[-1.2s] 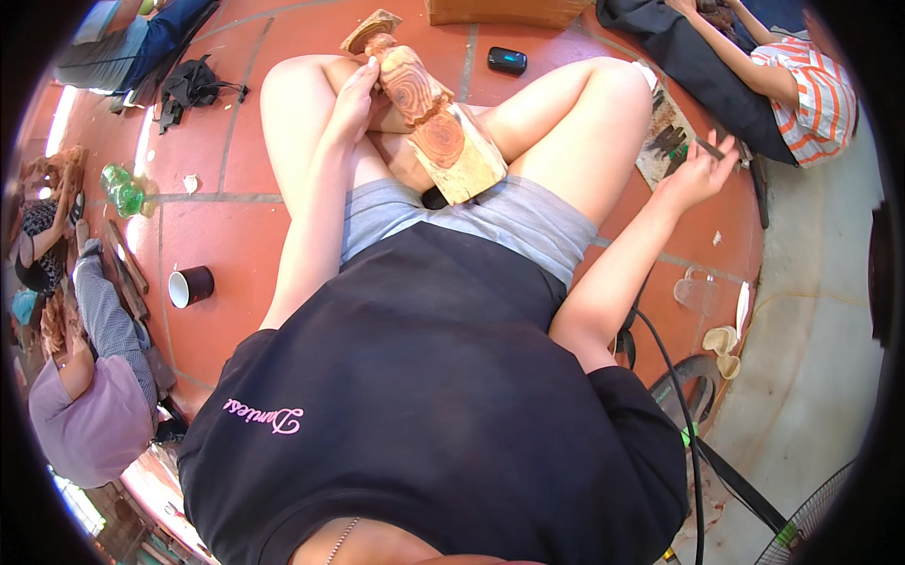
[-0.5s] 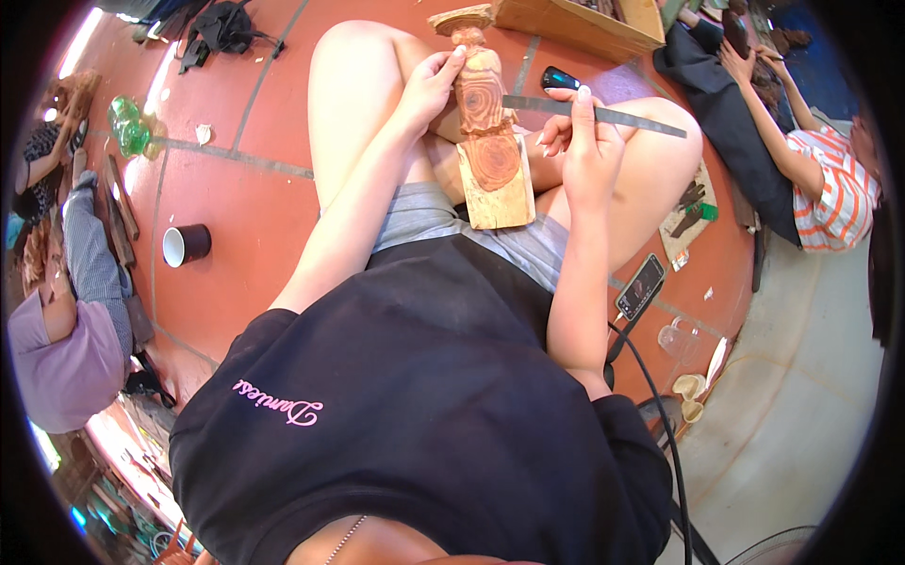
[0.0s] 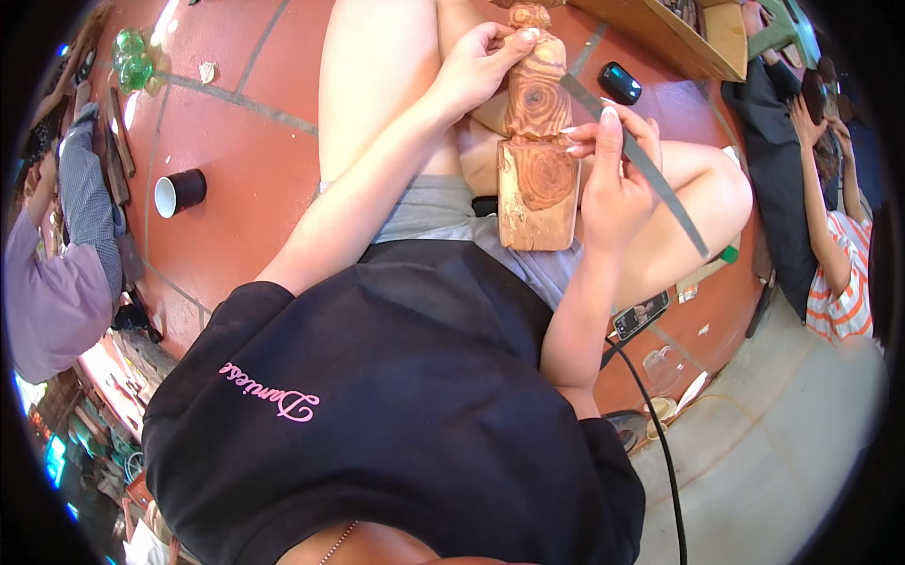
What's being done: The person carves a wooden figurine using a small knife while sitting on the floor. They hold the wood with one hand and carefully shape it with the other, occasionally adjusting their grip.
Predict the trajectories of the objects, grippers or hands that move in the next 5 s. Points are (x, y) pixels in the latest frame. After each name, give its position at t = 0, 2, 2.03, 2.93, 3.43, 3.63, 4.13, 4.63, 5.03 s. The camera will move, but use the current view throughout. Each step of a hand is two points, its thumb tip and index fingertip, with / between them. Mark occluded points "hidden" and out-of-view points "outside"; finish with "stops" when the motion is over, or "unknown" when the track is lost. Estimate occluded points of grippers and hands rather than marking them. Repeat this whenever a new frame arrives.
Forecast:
carved wooden figurine: (539, 130) (523, 125) (525, 124) (530, 109) (514, 98) (518, 108) (521, 110) (521, 112) (515, 103)
flat steel carving knife: (639, 161) (671, 295) (676, 298) (709, 278) (596, 176) (689, 254) (659, 288) (698, 305) (605, 208)
left hand: (530, 36)/(529, 43) (520, 29)/(520, 45) (519, 29)/(520, 46) (522, 19)/(522, 40) (517, 15)/(522, 34) (508, 18)/(510, 33) (511, 19)/(516, 34) (516, 22)/(523, 40) (514, 25)/(515, 38)
right hand: (605, 116)/(604, 108) (695, 279)/(707, 283) (702, 281)/(714, 286) (750, 257)/(757, 192) (589, 121)/(606, 97) (735, 216)/(743, 199) (674, 282)/(677, 290) (725, 301)/(728, 296) (588, 135)/(589, 102)

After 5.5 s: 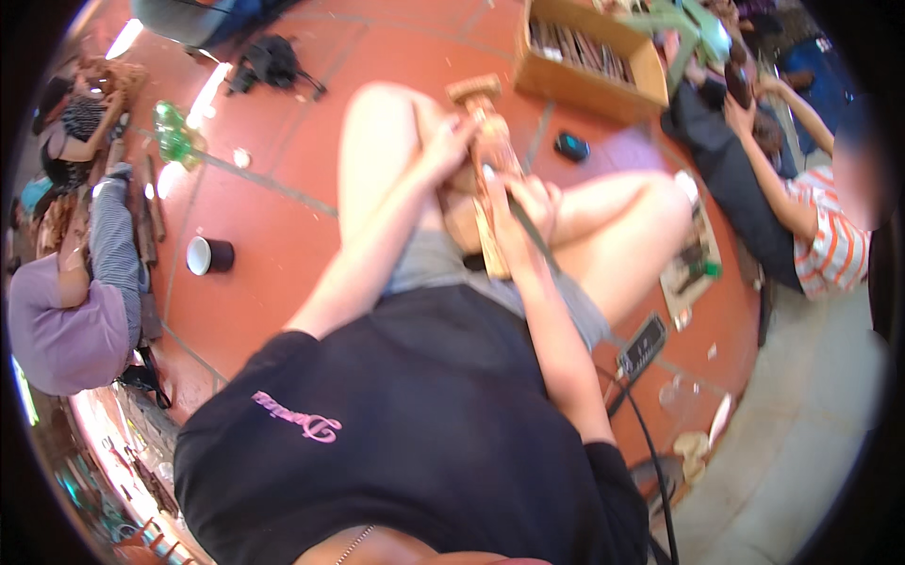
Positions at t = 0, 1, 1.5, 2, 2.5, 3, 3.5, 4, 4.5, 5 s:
carved wooden figurine: (491, 167) (474, 158) (495, 170) (510, 174) (497, 181) stops
flat steel carving knife: (525, 222) (508, 210) (526, 216) (524, 212) (533, 204) (688, 283) (652, 325) stops
right hand: (489, 186)/(495, 188) (506, 175)/(509, 175) (504, 172)/(506, 175) (502, 170)/(503, 174) (525, 165)/(533, 150) (700, 249)/(707, 240) (657, 313)/(675, 337) (652, 308)/(672, 323) (656, 308)/(672, 321) (656, 313)/(671, 327)

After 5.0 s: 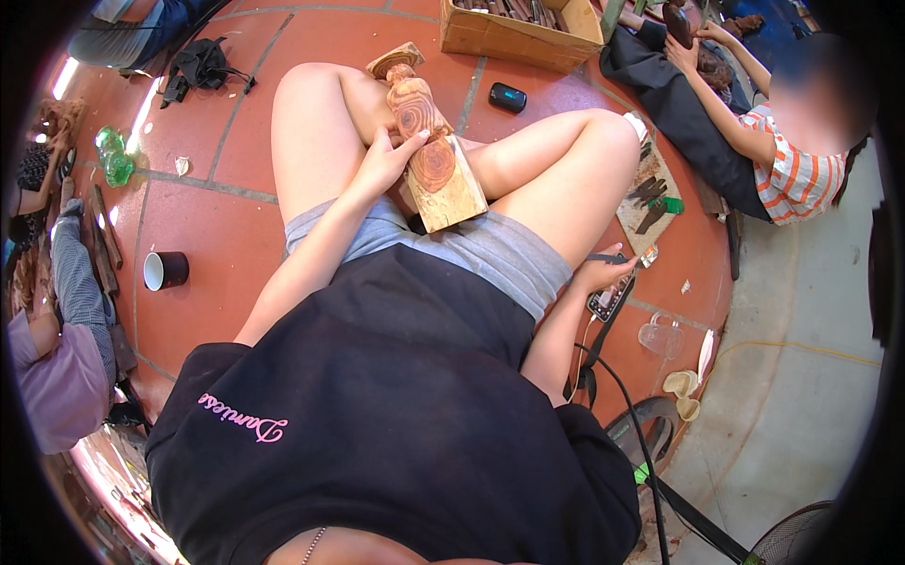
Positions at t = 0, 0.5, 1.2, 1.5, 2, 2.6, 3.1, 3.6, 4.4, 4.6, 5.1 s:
flat steel carving knife: (611, 258) (615, 262) (500, 135) (473, 93) (477, 107) (478, 109) (480, 107) (486, 108) (488, 109) (489, 105) (501, 108)
left hand: (423, 132)/(406, 127) (423, 132)/(407, 127) (427, 135)/(425, 139) (429, 134)/(426, 137) (430, 135)/(428, 134) (429, 134)/(430, 134) (428, 135)/(425, 134) (430, 133)/(427, 133) stops
right hand: (619, 245)/(637, 257) (632, 248)/(643, 253) (450, 104)/(452, 89) (435, 98)/(436, 95) (461, 94)/(447, 107) (466, 96)/(451, 112) (473, 95)/(457, 116) (476, 92)/(460, 114) (482, 88)/(467, 113) (476, 92)/(464, 115) (472, 96)/(459, 117)

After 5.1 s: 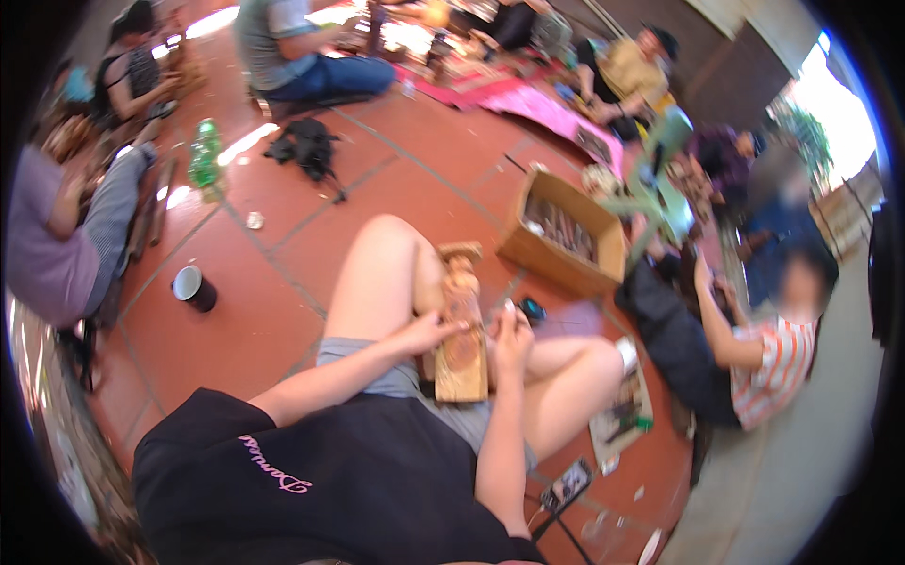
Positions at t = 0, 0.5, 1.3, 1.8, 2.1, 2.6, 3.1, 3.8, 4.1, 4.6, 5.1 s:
flat steel carving knife: (526, 322) (510, 321) (533, 312) (522, 317) (524, 333) (521, 324) (522, 324) (517, 320) (523, 328) (516, 324) (526, 342)

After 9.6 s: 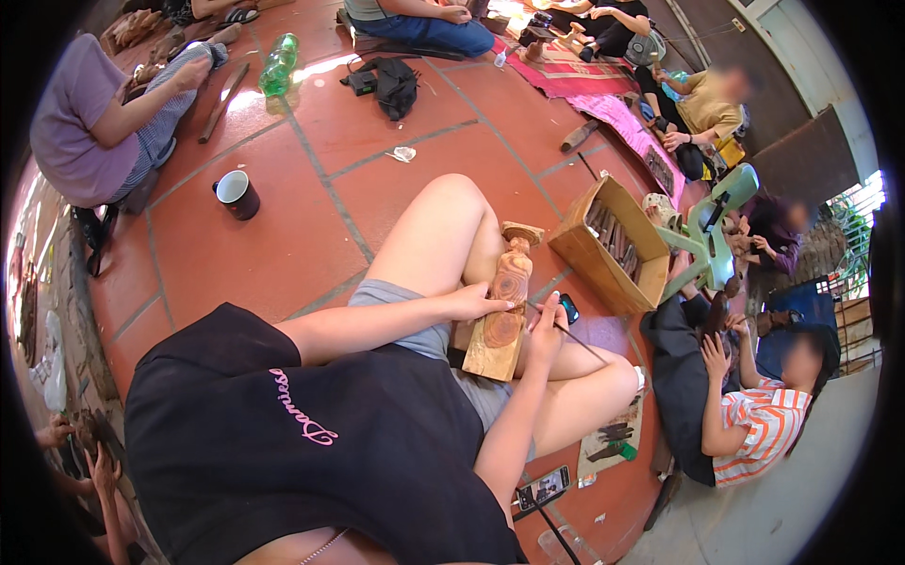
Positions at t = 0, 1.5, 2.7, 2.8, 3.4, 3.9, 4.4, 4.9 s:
flat steel carving knife: (567, 332) (562, 326) (502, 315) (493, 305) (514, 288) stops
smartphone: (540, 492) (540, 492) (540, 492) (540, 492) (540, 492) (571, 483) (547, 484) (547, 487)
left hand: (513, 306)/(507, 298) (511, 305)/(503, 298) (498, 272)/(497, 286) (496, 265)/(504, 283) (501, 289)/(495, 290) stops
right hand: (559, 296)/(538, 315) (560, 296)/(536, 313) (523, 295)/(539, 286) (515, 298)/(528, 283) (523, 300)/(530, 288) (583, 457)/(599, 485) (544, 466)/(560, 495) (564, 448)/(579, 483)

